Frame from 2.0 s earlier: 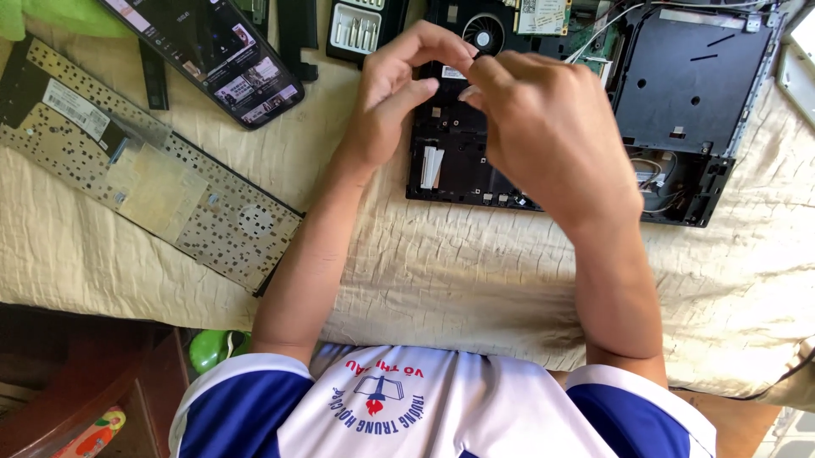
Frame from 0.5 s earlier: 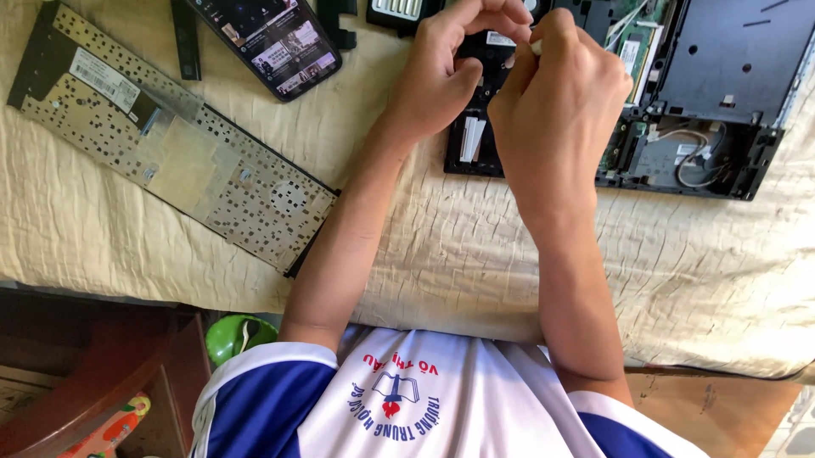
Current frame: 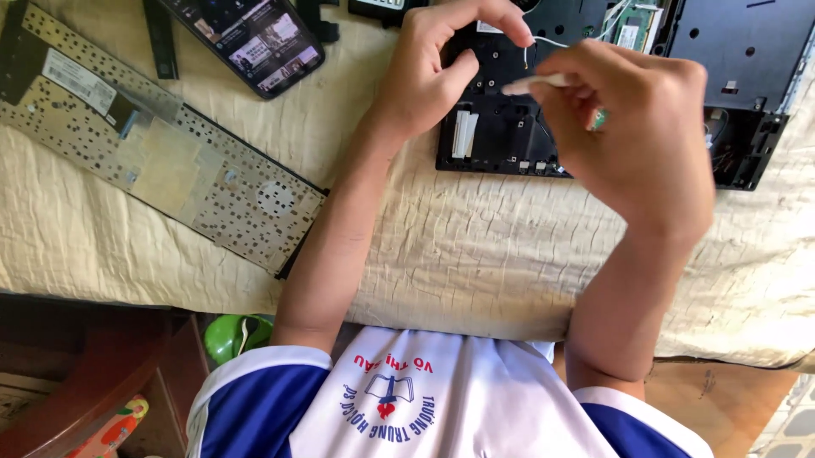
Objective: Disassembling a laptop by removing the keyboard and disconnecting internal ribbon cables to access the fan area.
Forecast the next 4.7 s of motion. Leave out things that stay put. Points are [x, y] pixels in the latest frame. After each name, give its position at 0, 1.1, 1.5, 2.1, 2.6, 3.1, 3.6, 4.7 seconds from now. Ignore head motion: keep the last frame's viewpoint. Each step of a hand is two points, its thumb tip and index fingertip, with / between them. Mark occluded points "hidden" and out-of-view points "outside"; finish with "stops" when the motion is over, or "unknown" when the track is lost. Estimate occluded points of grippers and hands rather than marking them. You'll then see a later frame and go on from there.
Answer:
small white screwdriver: [537, 83] [538, 75] [515, 66] [499, 72] [516, 78] [523, 77] hidden [516, 75]
left hand: [471, 64]/[520, 46] [550, 90]/[533, 76] [521, 72]/[518, 87] [523, 80]/[506, 90] [524, 100]/[543, 73] [535, 81]/[518, 83] [517, 77]/[495, 98] [519, 82]/[524, 88]
right hand: [541, 71]/[530, 84] [496, 48]/[567, 104] [526, 53]/[536, 71] [473, 60]/[523, 113] [534, 74]/[543, 101] [502, 51]/[544, 103] [548, 94]/[526, 93] [515, 67]/[534, 88]

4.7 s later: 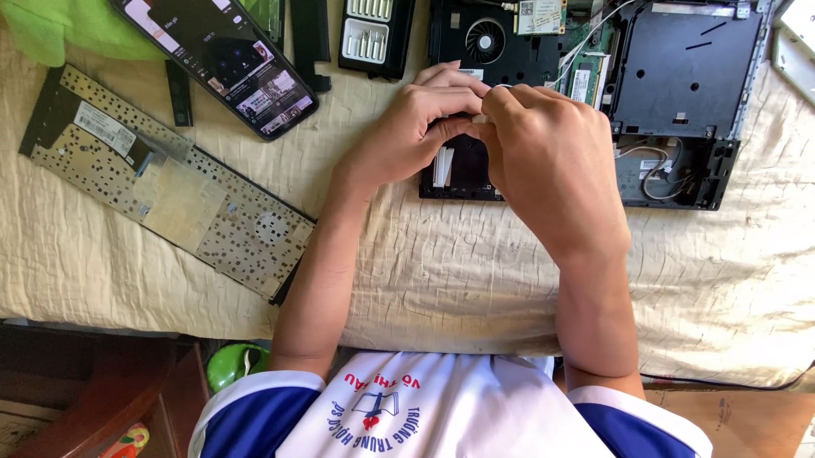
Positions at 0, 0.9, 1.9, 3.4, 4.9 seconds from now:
small white screwdriver: [480, 118] hidden hidden hidden [455, 115]
left hand: [485, 124]/[491, 128] [479, 140]/[488, 124] [466, 85]/[498, 82] [484, 130]/[484, 125] [485, 121]/[482, 126]
right hand: [479, 112]/[496, 128] [473, 95]/[511, 149] [485, 113]/[511, 138] [473, 117]/[480, 130] [500, 137]/[483, 141]

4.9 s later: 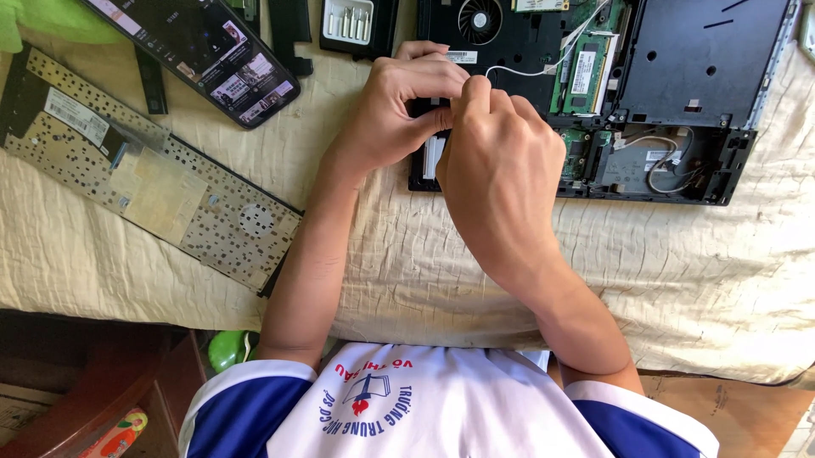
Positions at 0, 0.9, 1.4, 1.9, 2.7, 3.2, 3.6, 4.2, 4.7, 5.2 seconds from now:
small white screwdriver: [446, 103] [469, 105] [482, 107] [471, 105] [471, 101] [471, 102] [481, 98] [541, 109] [539, 98] [534, 102]
left hand: [477, 112]/[475, 115] [467, 122]/[479, 116] [448, 117]/[478, 105] [480, 117]/[480, 108] [426, 108]/[473, 92] [420, 115]/[470, 94] [429, 111]/[474, 89] [447, 104]/[476, 93] [448, 103]/[477, 92] [443, 64]/[464, 61]
right hand: [495, 128]/[476, 132] [500, 116]/[488, 138] [459, 86]/[505, 145] [472, 100]/[473, 98] [472, 92]/[496, 123] [474, 91]/[489, 128] [478, 84]/[488, 111] [547, 102]/[564, 115] [541, 98]/[554, 104] [532, 100]/[548, 108]

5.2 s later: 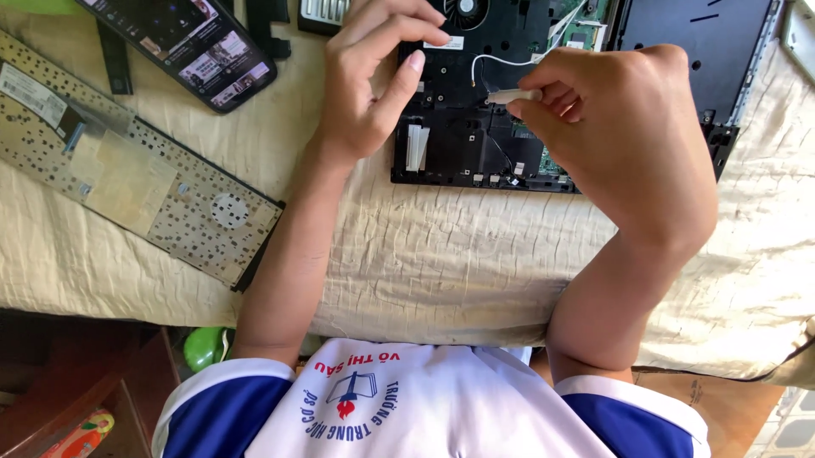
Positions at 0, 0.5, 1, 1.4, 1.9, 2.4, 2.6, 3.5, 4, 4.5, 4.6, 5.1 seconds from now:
small white screwdriver: [516, 95] [515, 99] [517, 96] [519, 114] [496, 112] [501, 88] [503, 79] [514, 69] [494, 84] [495, 85] [496, 86] [508, 94]
left hand: [421, 52]/[444, 50] [423, 55]/[443, 54] [425, 56]/[443, 55] [430, 54]/[445, 55] [473, 100]/[481, 86] [512, 103]/[519, 100] [526, 111]/[510, 102] [525, 97]/[523, 77] [513, 101]/[519, 93] [519, 117]/[519, 88] [517, 118]/[516, 92] [511, 121]/[523, 108]
right hand: [513, 94]/[529, 102] [505, 101]/[532, 109] [505, 95]/[541, 112] [518, 118]/[537, 134] [484, 105]/[535, 137] [500, 76]/[534, 95] [476, 92]/[538, 112] [510, 58]/[546, 116] [488, 82]/[520, 97] [514, 76]/[543, 126] [503, 64]/[538, 136] [529, 107]/[516, 100]

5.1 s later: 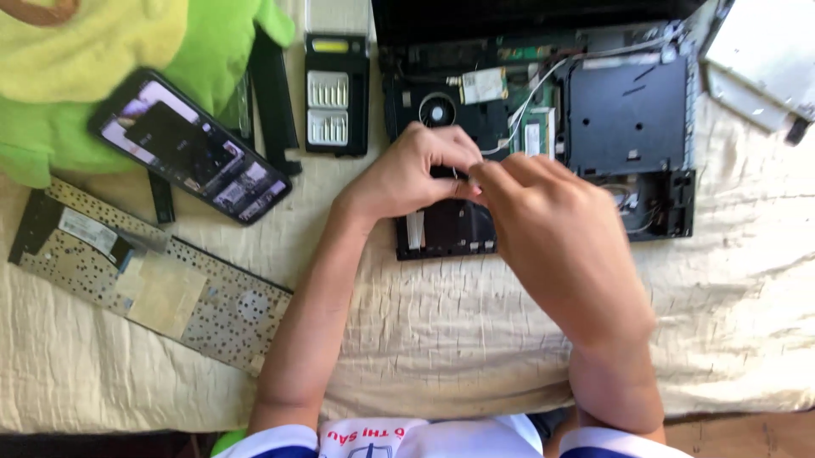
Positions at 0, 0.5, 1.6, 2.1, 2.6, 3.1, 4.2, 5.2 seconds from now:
small white screwdriver: [474, 184] hidden hidden hidden hidden [479, 180] [468, 161] hidden
left hand: [484, 201]/[492, 190] [492, 204]/[488, 183] [485, 189]/[499, 177] [492, 207]/[491, 183] [485, 177]/[484, 178] [482, 188]/[486, 180] [476, 171]/[478, 178] [483, 201]/[482, 182]
right hand: [493, 192]/[482, 188] [489, 177]/[501, 200] [495, 167]/[517, 202] [482, 152]/[518, 209] [456, 157]/[503, 212] [469, 181]/[483, 174] [454, 160]/[483, 176] [491, 169]/[497, 210]

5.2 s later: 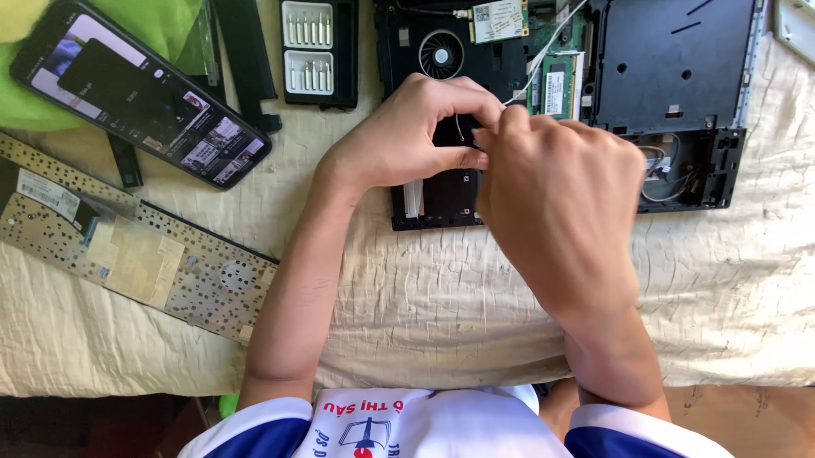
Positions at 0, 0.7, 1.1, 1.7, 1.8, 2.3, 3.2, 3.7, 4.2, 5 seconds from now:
left hand: [496, 167]/[497, 144] [489, 150]/[496, 150] [466, 104]/[510, 79] [455, 103]/[510, 72] [454, 104]/[509, 74] [457, 106]/[508, 80] [457, 99]/[505, 71] [449, 81]/[486, 81] [442, 66]/[480, 76] [466, 78]/[496, 53]
right hand: [509, 128]/[513, 179] [501, 132]/[506, 146] [493, 129]/[510, 143] [496, 134]/[513, 149] [497, 134]/[512, 146] [494, 105]/[546, 170] [491, 130]/[501, 147] [492, 145]/[493, 150] [494, 144]/[490, 151] [479, 129]/[491, 142]

